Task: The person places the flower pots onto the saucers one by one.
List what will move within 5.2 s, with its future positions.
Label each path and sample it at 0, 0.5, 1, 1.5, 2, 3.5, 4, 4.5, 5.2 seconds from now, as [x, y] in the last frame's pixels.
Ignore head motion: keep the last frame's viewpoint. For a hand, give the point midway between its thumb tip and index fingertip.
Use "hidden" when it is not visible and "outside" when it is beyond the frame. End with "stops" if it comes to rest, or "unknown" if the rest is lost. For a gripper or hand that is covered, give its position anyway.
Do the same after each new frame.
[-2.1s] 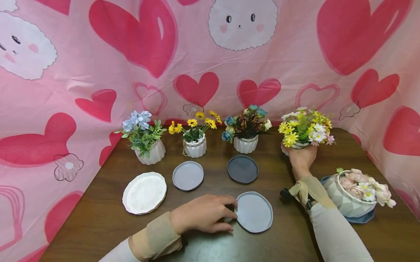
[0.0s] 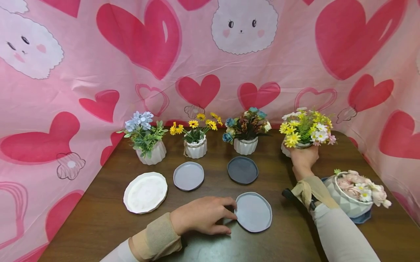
pot of yellow and white daisies: [304, 135] [303, 135] [303, 136] [305, 137] [307, 136] [309, 139] [308, 142] [306, 143] [304, 146]
right hand: [301, 138] [301, 138] [301, 139] [303, 140] [304, 139] [304, 142] [303, 144] [300, 147] [297, 150]

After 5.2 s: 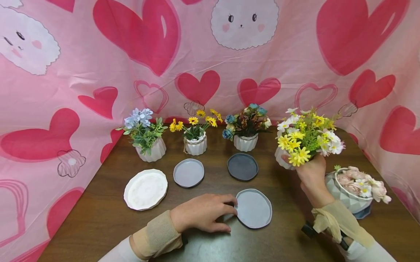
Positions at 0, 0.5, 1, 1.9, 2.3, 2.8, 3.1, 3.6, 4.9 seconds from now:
pot of yellow and white daisies: [304, 143] [301, 145] [299, 147] [299, 151] [298, 154] [298, 157] [297, 161] [295, 165] [287, 175]
right hand: [298, 146] [294, 147] [291, 149] [292, 154] [290, 158] [291, 162] [289, 165] [290, 170] [283, 182]

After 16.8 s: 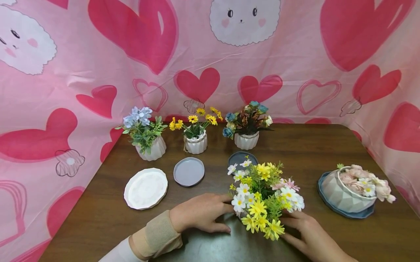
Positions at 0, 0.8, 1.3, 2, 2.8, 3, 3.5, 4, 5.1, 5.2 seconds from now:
pot of yellow and white daisies: [264, 199] [264, 199] [264, 199] [276, 191] [287, 182] [289, 179] [295, 169] [299, 158] [301, 149] [301, 149]
large light gray saucer: hidden hidden hidden [265, 207] [277, 198] [278, 196] [285, 186] [288, 175] [290, 166] [290, 166]
left hand: [234, 226] [235, 226] [235, 226] [248, 217] [261, 213] [262, 210] [268, 198] [273, 185] [278, 173] [277, 171]
right hand: [279, 234] [276, 236] [279, 235] [300, 229] [311, 221] [312, 219] [311, 209] [308, 192] [308, 182] [307, 182]

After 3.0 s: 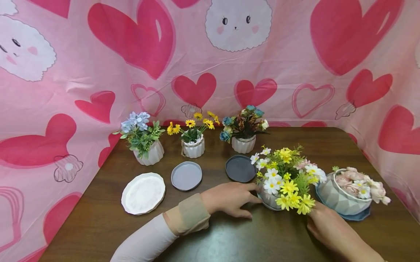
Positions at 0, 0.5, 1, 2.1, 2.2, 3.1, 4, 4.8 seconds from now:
pot of yellow and white daisies: [285, 182] [291, 171] [295, 160] [297, 152] stops
large light gray saucer: [274, 199] [281, 188] [283, 178] [286, 168] stops
dark gray saucer: [240, 168] [240, 168] [240, 168] [240, 168] [240, 168] [241, 169] [238, 170] [235, 175]
left hand: [259, 213] [265, 201] [270, 188] [275, 175] [274, 174] [235, 168] [226, 188] [221, 197]
right hand: [309, 221] [308, 212] [305, 194] [304, 184] [304, 185] [272, 178] [252, 151] [250, 142]

